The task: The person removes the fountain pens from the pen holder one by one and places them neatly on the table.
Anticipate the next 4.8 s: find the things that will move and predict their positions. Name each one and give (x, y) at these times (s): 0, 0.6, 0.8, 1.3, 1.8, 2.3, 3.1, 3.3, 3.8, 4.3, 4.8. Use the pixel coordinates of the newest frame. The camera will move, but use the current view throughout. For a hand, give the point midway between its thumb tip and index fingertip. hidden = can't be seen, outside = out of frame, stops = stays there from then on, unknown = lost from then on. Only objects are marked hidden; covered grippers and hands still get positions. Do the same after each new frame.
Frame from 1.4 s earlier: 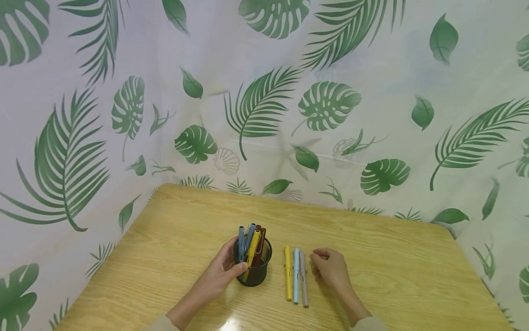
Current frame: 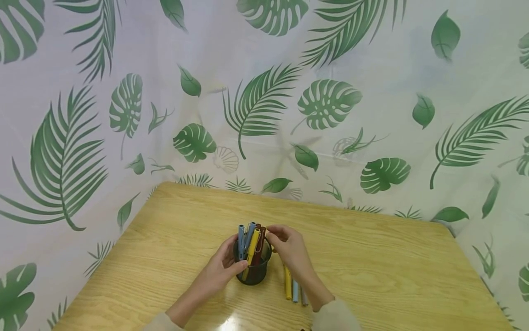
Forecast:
dark red fountain pen: (259, 249) (257, 252) (257, 251) (258, 250) (259, 251) (263, 251) (271, 247) (273, 245) (283, 243) (326, 241) (359, 245)
right hand: (275, 225) (267, 227) (266, 228) (267, 229) (268, 229) (272, 231) (289, 230) (293, 230) (304, 230) (344, 226) (374, 231)

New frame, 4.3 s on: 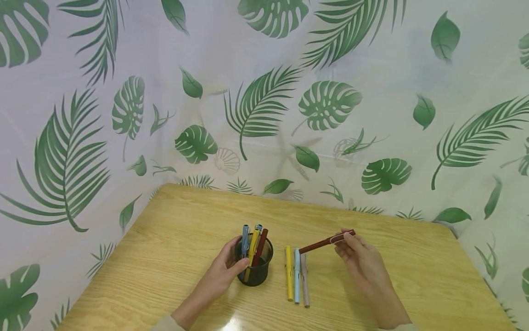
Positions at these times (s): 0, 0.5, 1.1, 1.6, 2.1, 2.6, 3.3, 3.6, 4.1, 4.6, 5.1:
dark red fountain pen: (327, 242) (360, 246) (372, 256) (364, 260) (353, 264) (340, 270) (330, 275) (328, 274) (321, 277) (318, 279) (318, 281)
right hand: (345, 227) (375, 231) (385, 235) (374, 238) (359, 240) (345, 243) (335, 247) (333, 246) (326, 247) (323, 248) (322, 248)

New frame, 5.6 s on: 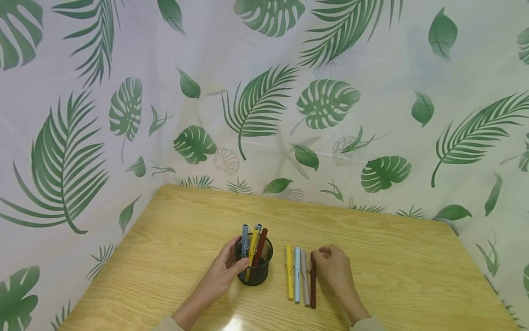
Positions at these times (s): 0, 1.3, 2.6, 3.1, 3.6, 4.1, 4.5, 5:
dark red fountain pen: (260, 249) (260, 249) (261, 248) (269, 243) (275, 241) (298, 235) (327, 240) (353, 253)
right hand: (321, 244) (279, 228) (273, 226) (286, 224) (297, 222) (320, 220) (346, 223) (365, 232)

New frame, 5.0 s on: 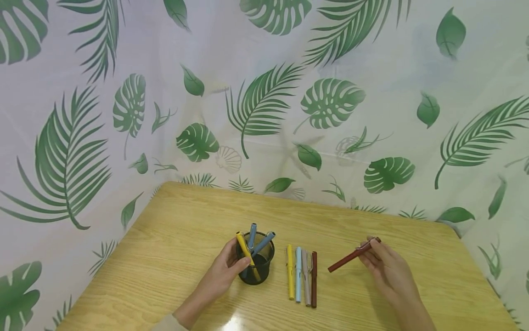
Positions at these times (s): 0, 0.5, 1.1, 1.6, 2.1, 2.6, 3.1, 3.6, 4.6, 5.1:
dark red fountain pen: (355, 254) (351, 263) (341, 271) (334, 275) (330, 278) (327, 279) stops
right hand: (368, 233) (360, 236) (348, 242) (339, 246) (336, 248) (331, 248) (330, 250) (330, 251) (316, 238) (295, 233)

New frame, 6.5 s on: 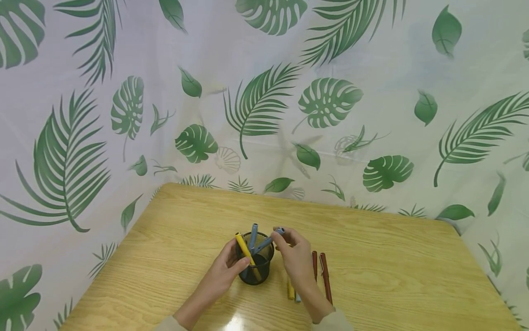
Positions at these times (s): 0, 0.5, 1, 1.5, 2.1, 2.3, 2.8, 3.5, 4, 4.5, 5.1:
blue fountain pen: (264, 244) (279, 239) (307, 232) (342, 232) (366, 250) (369, 254) (368, 262) (359, 268) (353, 273) (345, 276) (340, 279)
right hand: (280, 226) (298, 222) (326, 217) (358, 217) (379, 227) (379, 231) (374, 235) (364, 240) (356, 244) (349, 248) (344, 249)

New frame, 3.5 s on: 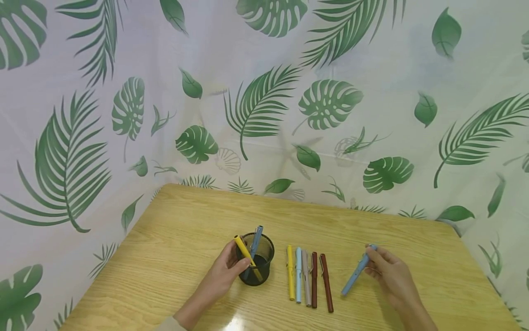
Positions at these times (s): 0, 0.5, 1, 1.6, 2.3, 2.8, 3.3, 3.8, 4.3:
blue fountain pen: (360, 269) (353, 274) (346, 278) (341, 281) (338, 283) stops
right hand: (364, 241) (356, 245) (349, 249) (344, 250) (341, 252) (340, 253) (342, 253) (339, 245) (321, 237)

